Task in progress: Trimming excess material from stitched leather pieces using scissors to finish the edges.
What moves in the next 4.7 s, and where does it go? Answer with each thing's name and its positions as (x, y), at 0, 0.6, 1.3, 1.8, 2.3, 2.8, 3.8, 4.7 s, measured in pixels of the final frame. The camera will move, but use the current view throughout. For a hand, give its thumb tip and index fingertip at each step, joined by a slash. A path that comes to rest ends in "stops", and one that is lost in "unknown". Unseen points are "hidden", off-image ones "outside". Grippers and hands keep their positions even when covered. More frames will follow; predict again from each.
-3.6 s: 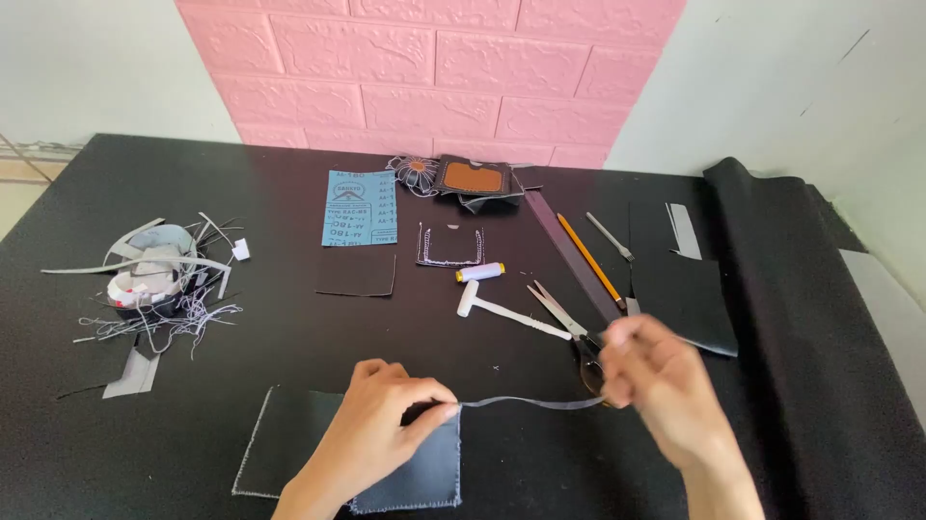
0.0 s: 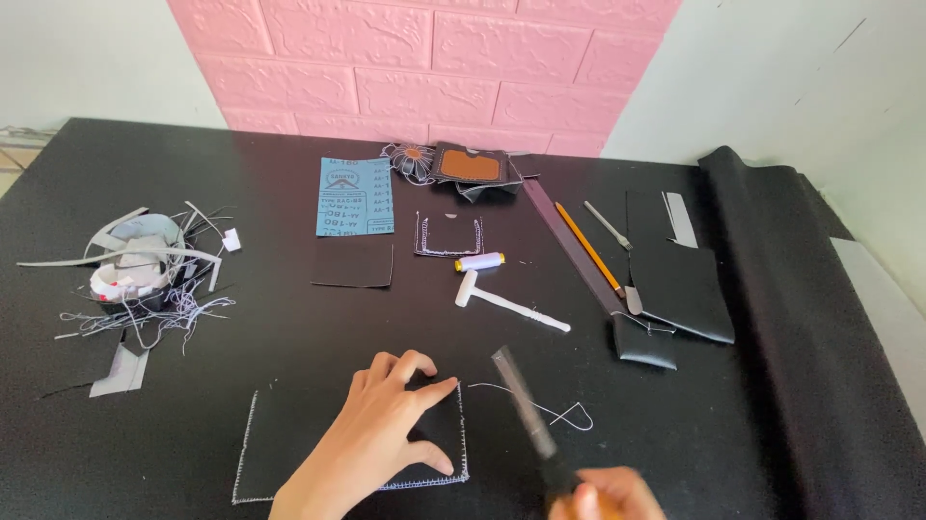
length of white thread: (547, 410) (540, 406) (566, 413) (511, 378) (500, 383) (523, 380) (497, 403) (499, 356)
left hand: (450, 466)/(454, 386) (440, 405)/(463, 381) (492, 373)/(501, 359) (495, 387)/(504, 407) (485, 384)/(493, 406) (509, 400)/(512, 413) (461, 385)/(465, 397) (450, 342)/(455, 312)

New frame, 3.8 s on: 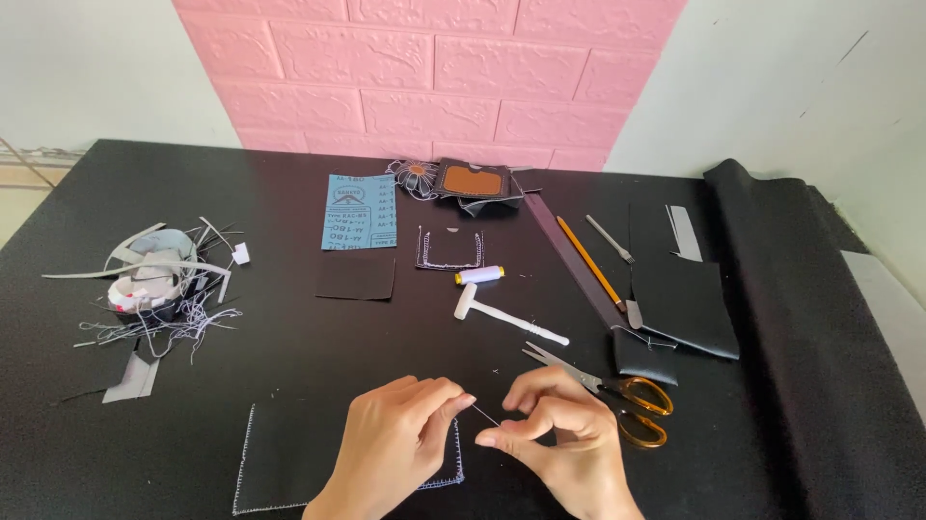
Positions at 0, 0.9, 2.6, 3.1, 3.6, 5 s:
black leather wallet piece with white stitching: (342, 451) (342, 451) (342, 451) (342, 451) (352, 449) (448, 452)
length of white thread: (486, 416) (493, 369) stops
left hand: (453, 398)/(457, 410) (446, 355)/(452, 325) unknown
right hand: (481, 439)/(515, 450) (542, 413)/(543, 390) (546, 395)/(540, 374) (558, 385)/(553, 368) (446, 482)/(442, 456) (478, 458)/(473, 440)

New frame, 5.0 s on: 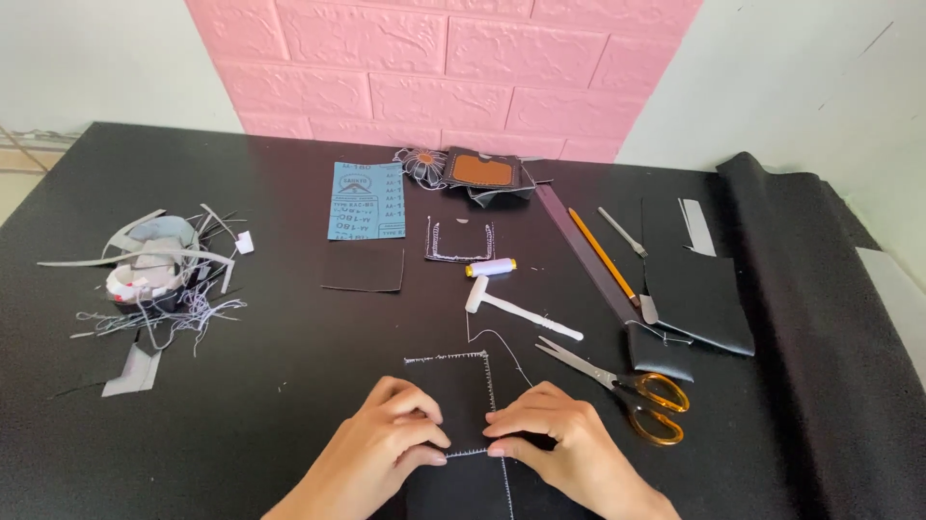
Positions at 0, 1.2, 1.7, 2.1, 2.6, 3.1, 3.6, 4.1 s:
black leather wallet piece with white stitching: (457, 445) (435, 430) (446, 430) (436, 430) (441, 427) (455, 413) (460, 398) (467, 402)
left hand: (443, 450)/(439, 456) (421, 412)/(364, 311) (415, 398)/(433, 362) (432, 444)/(455, 397) (390, 414)/(428, 360) (330, 422)/(409, 343) (380, 416)/(390, 341) (371, 421)/(383, 358)
right hand: (489, 452)/(485, 433) (501, 424)/(501, 386) (497, 433)/(487, 424) (478, 463)/(519, 353) (559, 379)/(513, 352) (591, 362)/(554, 352) (619, 365)/(574, 350) (632, 369)/(591, 362)

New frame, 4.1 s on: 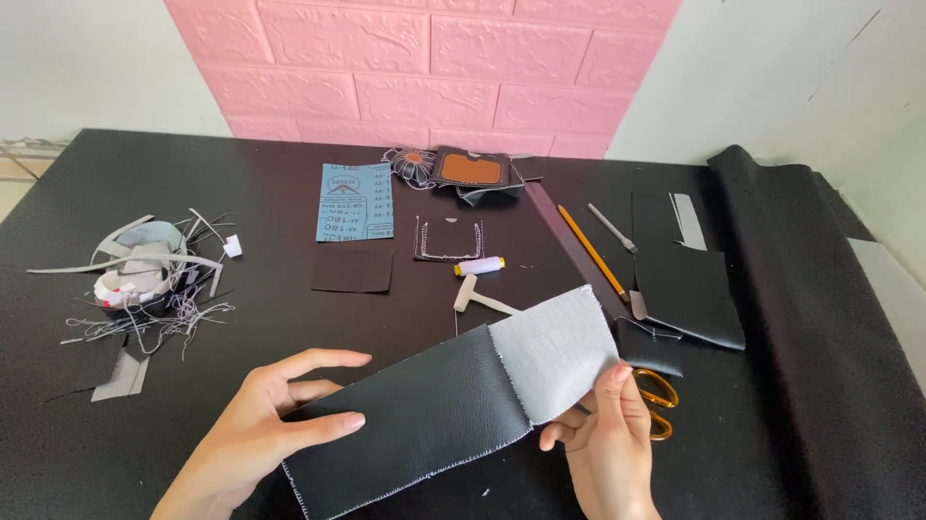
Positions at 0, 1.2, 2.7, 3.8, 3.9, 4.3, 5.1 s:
black leather wallet piece with white stitching: (456, 402) (504, 420) (497, 414) (516, 458) stops
left hand: (359, 423)/(371, 359) (465, 382)/(473, 383) (484, 400)/(463, 421) (465, 416)/(488, 396) (467, 418)/(490, 400) (483, 425)/(493, 407) (467, 416)/(491, 414)
right hand: (623, 366)/(582, 359) (541, 383)/(533, 365) (524, 398)/(548, 426) (525, 437)/(532, 375) (530, 436)/(533, 376) (540, 435)/(534, 397) (550, 424)/(554, 419)

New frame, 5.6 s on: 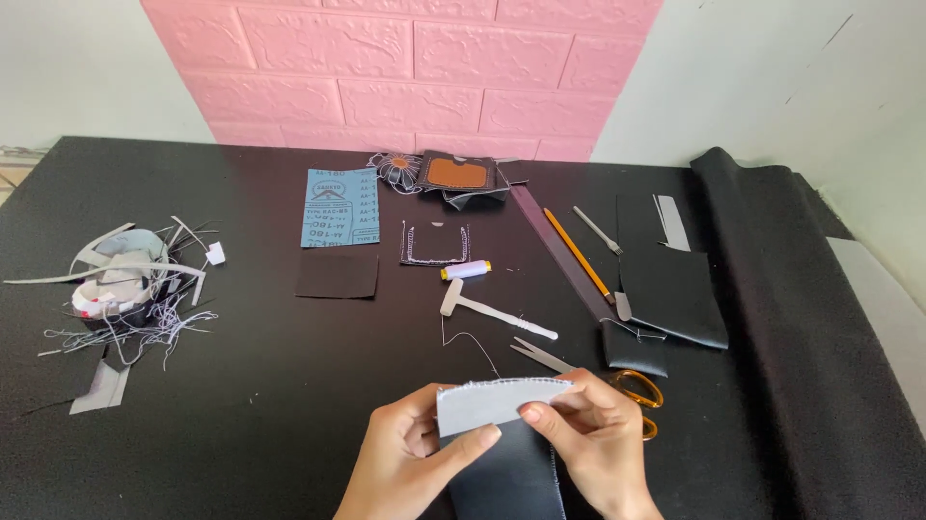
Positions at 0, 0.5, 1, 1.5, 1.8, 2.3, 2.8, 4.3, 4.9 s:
black leather wallet piece with white stitching: (502, 448) (487, 431) (482, 422) (502, 411) (505, 416) (504, 425) (494, 417) (488, 446) (487, 444)
left hand: (493, 431)/(492, 404) (481, 422)/(491, 410) (475, 403)/(472, 436) (436, 369)/(485, 386) (477, 425)/(492, 402) (477, 434)/(481, 432) (469, 433)/(474, 427) (442, 406)/(456, 391) (433, 407)/(450, 393)
right hand: (527, 412)/(540, 398) (514, 402)/(516, 408) (509, 405)/(503, 417) (522, 384)/(504, 375) (523, 384)/(508, 387) (527, 394)/(512, 401) (499, 466)/(496, 399) (512, 411)/(501, 379) (520, 401)/(509, 393)

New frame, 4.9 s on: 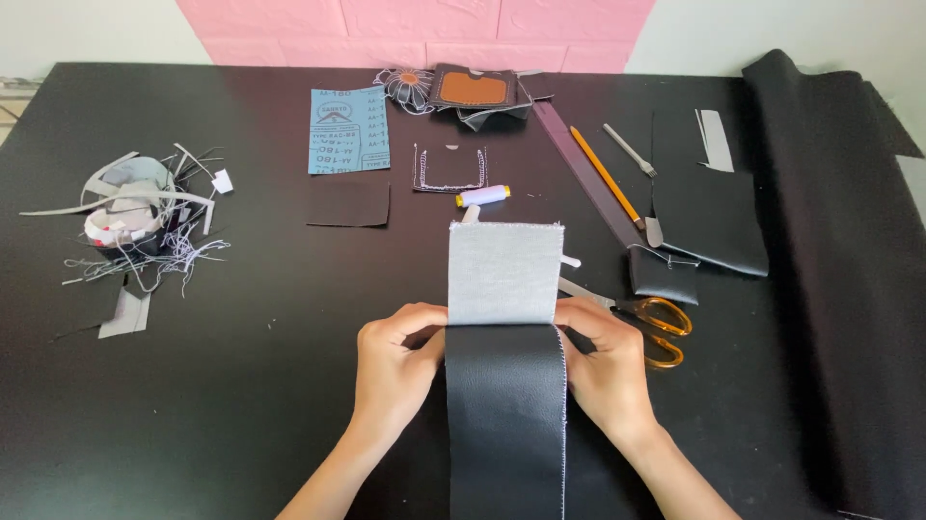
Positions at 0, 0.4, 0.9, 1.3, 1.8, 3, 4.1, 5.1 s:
black leather wallet piece with white stitching: (505, 370) (522, 365) (524, 359) (480, 401) (487, 430) (477, 296) (370, 237) (325, 219)
scissors with amber handles: (622, 311) (622, 311) (622, 311) (622, 311) (622, 311) (622, 311) (612, 309) (511, 356)
left hand: (450, 333)/(467, 320) (455, 337)/(475, 330) (438, 293)/(502, 318) (473, 335)/(492, 312) (501, 379)/(503, 316) (522, 420)/(445, 401) (430, 327)/(372, 220) (416, 327)/(352, 302)
right hand: (539, 329)/(528, 320) (550, 327)/(539, 309) (576, 322)/(561, 307) (551, 327)/(525, 320) (512, 362)/(504, 362) (611, 309)/(606, 317) (644, 338)/(646, 339) (508, 455)/(541, 400)

